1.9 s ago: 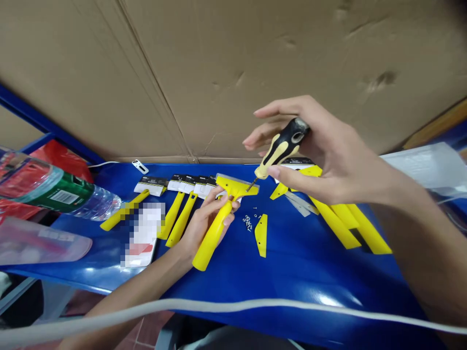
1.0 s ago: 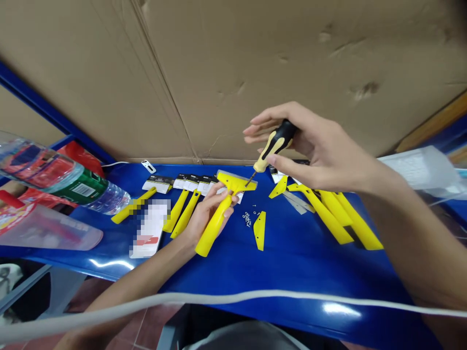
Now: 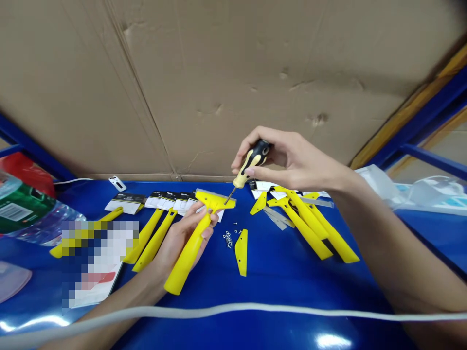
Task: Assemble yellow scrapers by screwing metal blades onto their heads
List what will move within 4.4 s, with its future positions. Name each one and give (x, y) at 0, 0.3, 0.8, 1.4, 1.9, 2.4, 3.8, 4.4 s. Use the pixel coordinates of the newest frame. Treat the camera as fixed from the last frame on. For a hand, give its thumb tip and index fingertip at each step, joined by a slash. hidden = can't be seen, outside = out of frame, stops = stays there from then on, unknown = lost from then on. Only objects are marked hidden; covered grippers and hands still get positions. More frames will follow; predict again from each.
black and yellow screwdriver: (250, 165) (249, 169) (254, 176) (283, 148) (241, 208) (243, 200) (238, 186) (248, 151)
yellow scraper with blade: (193, 243) (192, 244) (195, 246) (193, 240) (179, 234) (181, 229) (200, 249) (203, 248)
left hand: (207, 211)/(205, 203) (209, 211)/(204, 204) (212, 214)/(207, 204) (206, 208)/(201, 200) (189, 205)/(183, 195) (190, 198)/(188, 188) (218, 217)/(216, 209) (219, 218)/(217, 211)
right hand: (245, 180)/(241, 163) (240, 185)/(245, 168) (237, 185)/(263, 173) (265, 125)/(271, 119) (238, 228)/(236, 223) (236, 212)/(237, 215) (216, 201)/(234, 198) (239, 157)/(234, 128)

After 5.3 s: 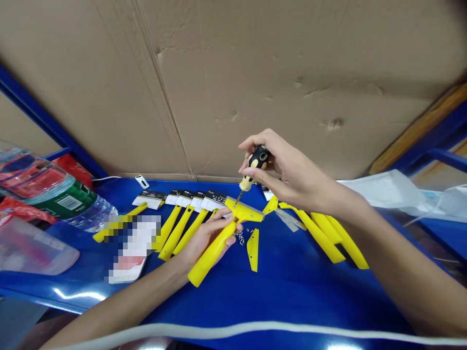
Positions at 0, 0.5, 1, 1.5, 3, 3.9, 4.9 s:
black and yellow screwdriver: (252, 168) (251, 171) (248, 184) (241, 186) (256, 180) (260, 179) (254, 174)
right hand: (248, 172)/(242, 154) (242, 174)/(239, 160) (238, 199)/(235, 185) (231, 197)/(234, 187) (249, 199)/(246, 178) (259, 202)/(237, 164) (245, 187)/(239, 163)

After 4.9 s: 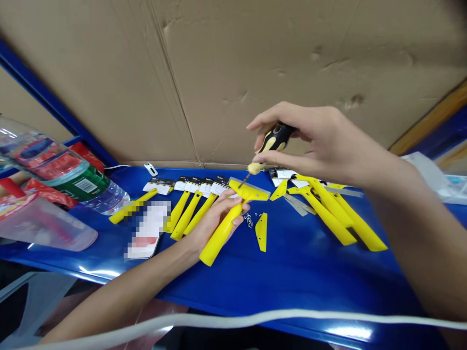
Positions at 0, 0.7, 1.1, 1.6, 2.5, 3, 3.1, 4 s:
black and yellow screwdriver: (268, 148) (268, 149) (267, 158) (278, 152) (325, 131) (298, 163) (295, 162) (290, 143)
yellow scraper with blade: (226, 225) (222, 222) (228, 228) (229, 230) (211, 204) (212, 204) (212, 205) (211, 132)
black and white card sleeve: hidden hidden hidden hidden hidden (283, 177) (282, 178) (263, 161)
left hand: (242, 200)/(234, 194) (241, 197)/(231, 191) (248, 201)/(236, 197) (251, 202)/(236, 197) (219, 177)/(213, 162) (218, 175)/(212, 170) (220, 176)/(213, 170) (207, 94)/(195, 89)
right hand: (259, 161)/(251, 137) (272, 159)/(259, 148) (265, 165)/(263, 157) (260, 156)/(285, 149) (305, 127)/(302, 124) (292, 183)/(295, 172) (293, 182)/(291, 167) (274, 161)/(279, 154)

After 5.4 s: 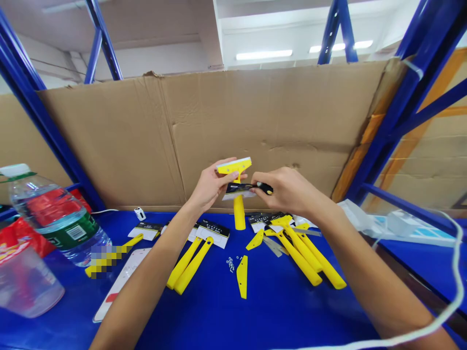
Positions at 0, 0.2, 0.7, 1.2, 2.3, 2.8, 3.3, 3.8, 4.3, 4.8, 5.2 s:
black and yellow screwdriver: (264, 188) (268, 182) (280, 175) (295, 185) (294, 180) (303, 193) (280, 186) (238, 211) (267, 225) (295, 238) (300, 243)
yellow scraper with blade: (238, 197) (236, 198) (242, 203) (245, 194) (248, 214) (246, 211) (239, 226) (217, 251) (216, 256) (213, 266) (213, 266)
black and white card sleeve: (239, 191) (240, 181) (247, 180) (259, 166) (263, 183) (261, 184) (250, 193) (233, 229) (227, 238) (231, 233) (231, 233)
yellow clamp plate: (242, 276) (242, 276) (242, 276) (242, 276) (242, 276) (242, 276) (242, 276) (242, 276) (242, 276) (244, 266) (258, 273)
left hand: (241, 173)/(237, 159) (245, 182)/(245, 175) (235, 159)/(235, 153) (256, 179)/(243, 165) (240, 177)/(264, 205) (253, 183)/(256, 204) (255, 205)/(258, 218) (223, 253)/(213, 226) (222, 269)/(230, 252) (253, 302)/(262, 281) (265, 314)/(281, 298)
right hand: (256, 188)/(252, 189) (257, 180)/(253, 179) (258, 180)/(262, 180) (262, 165)/(268, 163) (267, 176)/(273, 179) (262, 172)/(263, 181) (257, 202)/(255, 184) (227, 223)/(229, 219) (223, 230)/(223, 221) (283, 246)/(294, 244) (286, 242)/(296, 247)

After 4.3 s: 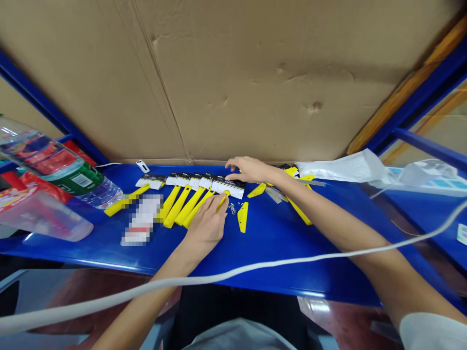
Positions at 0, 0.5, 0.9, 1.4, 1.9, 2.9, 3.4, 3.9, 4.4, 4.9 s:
black and yellow screwdriver: (270, 175) (297, 187) (303, 190) (256, 186) (256, 190) (279, 180) (282, 156) (276, 188) (273, 188) (271, 194)
yellow scraper with blade: (219, 202) (200, 199) stops
yellow scraper handle: (296, 205) (297, 199) (299, 196) (240, 187) (221, 184) (218, 188) (224, 194) (222, 205) stops
yellow clamp plate: (242, 217) (244, 210) (258, 215) (255, 221) stops
metal blade: hidden hidden hidden hidden hidden (275, 194) (262, 162) (244, 178) (245, 179) (244, 187)
left hand: (224, 212)/(232, 199) (251, 235)/(260, 221) (260, 243)/(276, 233) (241, 176)/(240, 179) (222, 173)/(222, 172) (220, 172)/(224, 178) (232, 177)/(236, 182) (242, 188)/(247, 190) (240, 189)/(247, 186) (242, 189)/(246, 191)
right hand: (225, 180)/(226, 173) (284, 194)/(295, 193) (288, 190)/(297, 194) (234, 191)/(242, 185) (252, 196)/(248, 198) (274, 191)/(277, 189) (258, 163)/(259, 160) (240, 183)/(249, 183) (241, 182)/(245, 182) (241, 187)/(245, 189)

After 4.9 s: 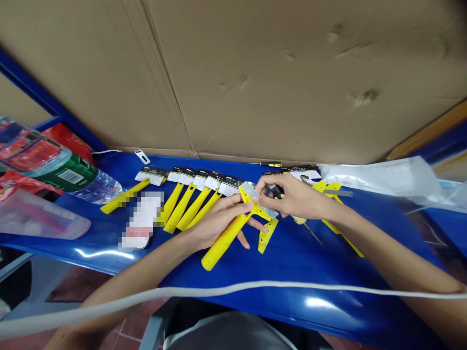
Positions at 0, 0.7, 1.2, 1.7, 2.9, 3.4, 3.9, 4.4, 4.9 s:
black and yellow screwdriver: (293, 214) (289, 205) (272, 227) hidden (300, 218) (300, 214) (297, 214) (299, 209) (300, 209)
yellow scraper handle: (231, 230) (225, 221) (224, 222) (224, 223) (230, 234) (234, 236) (234, 237) (237, 234) (238, 233)
yellow clamp plate: (266, 235) (266, 234) (254, 233) (249, 230) (256, 204) (257, 206) (256, 207) (255, 203) (255, 202)
metal blade: (259, 199) (242, 187) (240, 186) (241, 186) (254, 191) (258, 196) (261, 201) (262, 199) (262, 197)
left hand: (257, 204)/(261, 204) (241, 181)/(245, 193) (236, 180)/(242, 192) (240, 180)/(241, 193) (251, 198)/(258, 205) (260, 207)/(264, 211) (260, 208)/(267, 214) (259, 204)/(263, 209) (257, 202)/(264, 206)
right hand: (255, 200)/(259, 201) (270, 222)/(267, 219) (272, 242)/(261, 233) (259, 238)/(250, 222) (251, 210)/(263, 203) (254, 213)/(266, 207) (256, 215)/(265, 203) (260, 201)/(264, 205) (260, 201)/(263, 204)

